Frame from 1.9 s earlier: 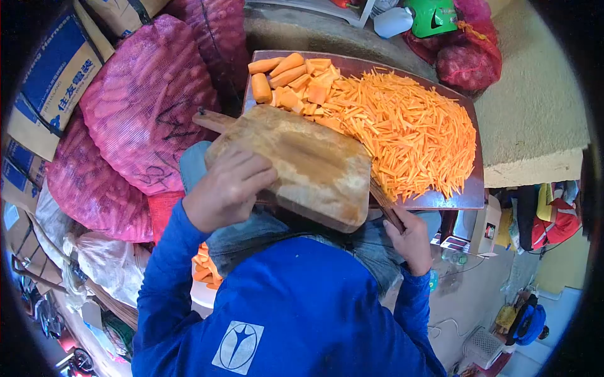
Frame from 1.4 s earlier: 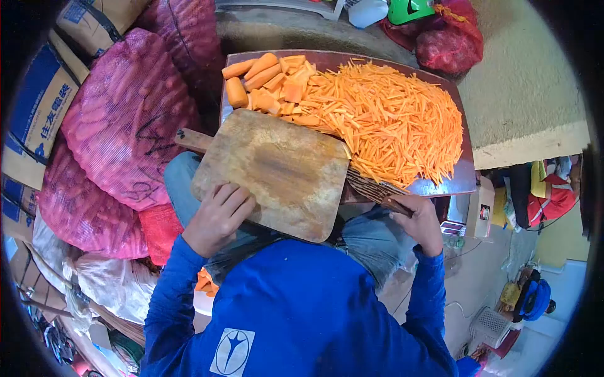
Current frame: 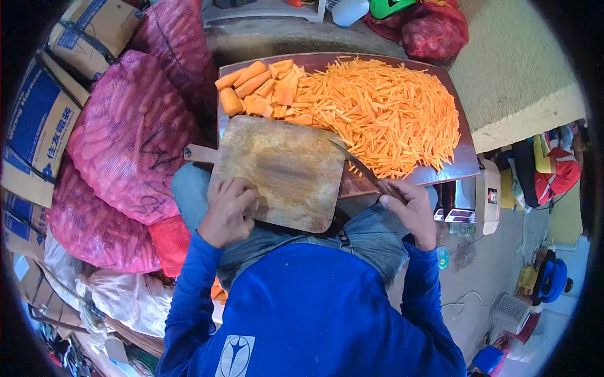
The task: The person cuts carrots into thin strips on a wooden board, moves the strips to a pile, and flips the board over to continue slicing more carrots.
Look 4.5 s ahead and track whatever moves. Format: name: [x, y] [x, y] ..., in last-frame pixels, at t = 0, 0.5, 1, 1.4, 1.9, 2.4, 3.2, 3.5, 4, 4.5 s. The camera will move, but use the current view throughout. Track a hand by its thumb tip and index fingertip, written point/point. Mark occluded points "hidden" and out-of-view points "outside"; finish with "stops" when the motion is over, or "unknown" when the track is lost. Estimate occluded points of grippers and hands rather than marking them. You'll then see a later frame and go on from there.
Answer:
large kitchen knife: [361, 168] [368, 190] [386, 180] [384, 162] [362, 144] [306, 172] [314, 166] [304, 175] [297, 171] [291, 167]
flat carrot slice: [285, 91] [285, 91] [285, 91] [285, 91] [285, 91] [285, 92] [298, 173] [297, 181] stops
rectangular carrot slice: hidden hidden hidden hidden hidden hidden [296, 170] [287, 170] [272, 170] [257, 170]
left hand: [247, 217]/[255, 197] [296, 146]/[288, 123] [303, 154]/[294, 127] [301, 153]/[292, 127] [280, 137]/[275, 128] [283, 95]/[283, 85] [300, 192]/[298, 175] [302, 194]/[300, 177] [298, 198]/[300, 180] [295, 197]/[298, 179]
right hand: [381, 198]/[381, 184] [389, 216]/[388, 202] [409, 200]/[401, 184] [415, 180]/[407, 166] [379, 182]/[376, 168] [321, 204]/[318, 181] [330, 196]/[326, 176] [325, 212]/[323, 187] [318, 204]/[319, 185] [307, 200]/[309, 180]

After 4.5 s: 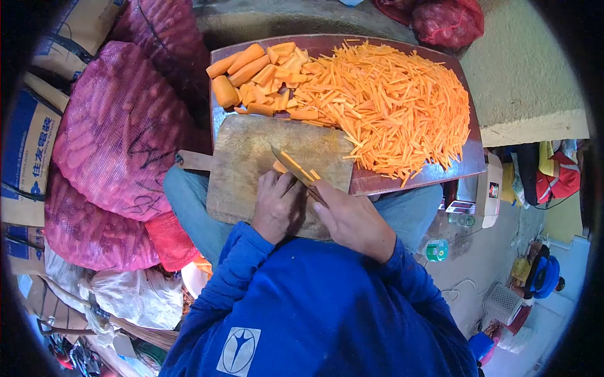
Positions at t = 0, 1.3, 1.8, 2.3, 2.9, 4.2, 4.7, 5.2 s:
large kitchen knife: [296, 172] [318, 198] [310, 194] [307, 198] [305, 201] [300, 204] [296, 201] [311, 200]
flat carrot slice: [297, 184] [312, 203] [308, 202] [306, 203] [304, 206] [301, 207] [301, 202] hidden
left hand: [300, 200]/[303, 182] [307, 217]/[314, 199] [304, 219]/[310, 200] [302, 219]/[307, 203] [299, 218]/[305, 202] [296, 218]/[300, 205] [300, 213]/[301, 204] [284, 196]/[279, 183]
right hand: [314, 209]/[316, 186] [339, 235]/[339, 211] [329, 230]/[330, 204] [328, 236]/[329, 215] [326, 239]/[328, 216] [325, 239]/[321, 215] [323, 234]/[324, 212] [339, 236]/[338, 212]

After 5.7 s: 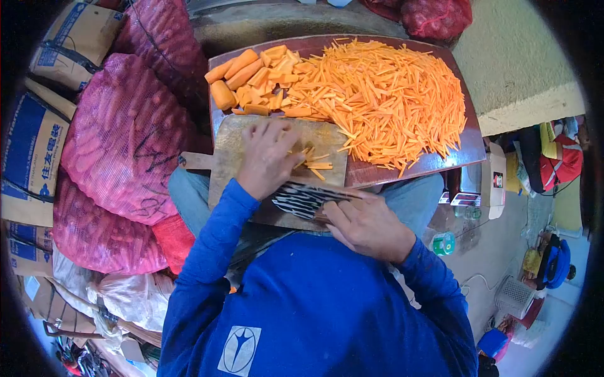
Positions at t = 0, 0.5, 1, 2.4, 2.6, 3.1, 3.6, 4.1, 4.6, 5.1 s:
large kitchen knife: [302, 201] [310, 163] [305, 168] [300, 183] [292, 175] [294, 182] [285, 176] [290, 182] [286, 183] [290, 172]
rectangular carrot slice: [255, 166] [257, 168] [291, 190] [292, 183] [290, 182] [289, 185] [287, 183] [288, 185] [286, 186] [288, 179]
bunch of thin carrot strips: [316, 163] [309, 152] hidden hidden hidden hidden hidden hidden hidden hidden
left hand: [298, 159]/[299, 135] [263, 177]/[256, 155] [300, 204]/[297, 187] [294, 195]/[298, 179] [295, 195]/[296, 179] [290, 195]/[292, 178] [291, 199]/[293, 180] [289, 201]/[290, 183] [291, 200]/[292, 184] [290, 196]/[290, 184]
right hand: [332, 227]/[332, 211] [343, 185]/[345, 175] [336, 190]/[335, 179] [324, 222]/[324, 196] [314, 211]/[314, 187] [315, 216]/[316, 192] [311, 214]/[308, 188] [312, 211]/[314, 190] [308, 215]/[310, 194] [315, 202]/[318, 193]

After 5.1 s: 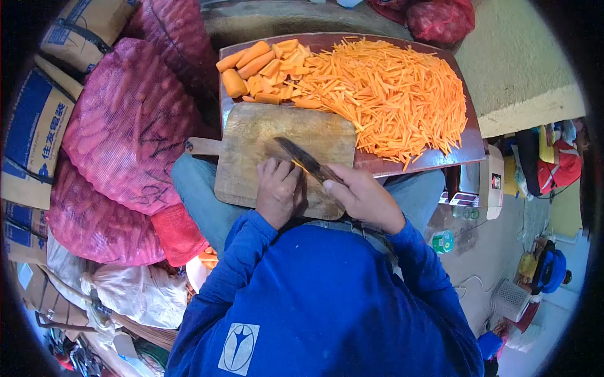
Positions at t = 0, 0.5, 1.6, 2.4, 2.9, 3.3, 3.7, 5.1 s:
large kitchen knife: [302, 157] [312, 175] [328, 149] [327, 152] [328, 162] [333, 155] [341, 159] [317, 162]
narrow carrot slab: [307, 103] [307, 103] [308, 97] [316, 164] [320, 166] [324, 169] [321, 161] [311, 167]
bunch of thin carrot strips: [311, 163] [311, 163] [311, 163] [311, 163] [332, 152] [332, 124] stops
left hand: [299, 183]/[299, 171] [280, 170]/[279, 168] [302, 99]/[295, 98] [298, 168]/[300, 165] [310, 158]/[309, 142] [327, 112]/[330, 93] [304, 172]/[306, 159] [304, 187]/[312, 165]
right hand: [326, 187]/[328, 179] [339, 198]/[335, 185] [346, 184]/[350, 169] [350, 187]/[350, 162] [350, 195]/[351, 171] [361, 190]/[357, 164] [363, 195]/[363, 169] [343, 199]/[342, 175]

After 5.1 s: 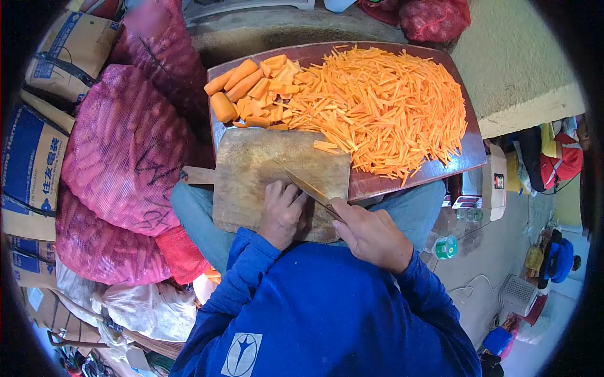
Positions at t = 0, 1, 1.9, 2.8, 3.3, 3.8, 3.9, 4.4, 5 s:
large kitchen knife: [310, 191] [299, 185] [305, 195] [316, 177] [326, 156] [322, 157] [323, 158] [323, 158] [328, 174]
thick carrot slab: hidden hidden hidden hidden [244, 107] [247, 100] [248, 98] [251, 93] [301, 184]
left hand: [300, 212]/[306, 191] [304, 208]/[307, 192] [300, 212]/[303, 194] [292, 196]/[291, 197] [299, 194]/[298, 191] [274, 99]/[270, 84] [274, 93]/[270, 75] [253, 90]/[252, 84] [290, 204]/[297, 192]
right hand: [337, 227]/[336, 203] [323, 219]/[322, 195] [330, 225]/[327, 202] [344, 200]/[342, 182] [347, 184]/[349, 169] [341, 189]/[348, 178] [341, 189]/[348, 178] [341, 191]/[347, 177] [352, 201]/[351, 186]

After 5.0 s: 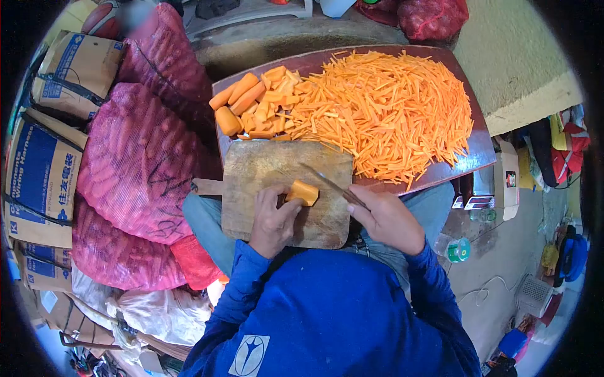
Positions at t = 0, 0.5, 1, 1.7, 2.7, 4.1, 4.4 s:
large kitchen knife: [327, 183] [318, 199] [304, 195] [302, 199] [306, 202] [300, 205] [292, 196]
thick carrot slab: [303, 193] [301, 199] [303, 201] [300, 204] [300, 205] [296, 206] [296, 201]
left hand: [294, 212]/[300, 201] [304, 216]/[306, 198] [305, 219]/[307, 202] [302, 218]/[304, 200] [301, 218]/[303, 201] stops
right hand: [351, 209]/[351, 193] [343, 234]/[344, 214] [324, 229]/[325, 207] [326, 232]/[327, 213] [330, 238]/[331, 216] [325, 236]/[328, 219] [315, 226]/[320, 211]

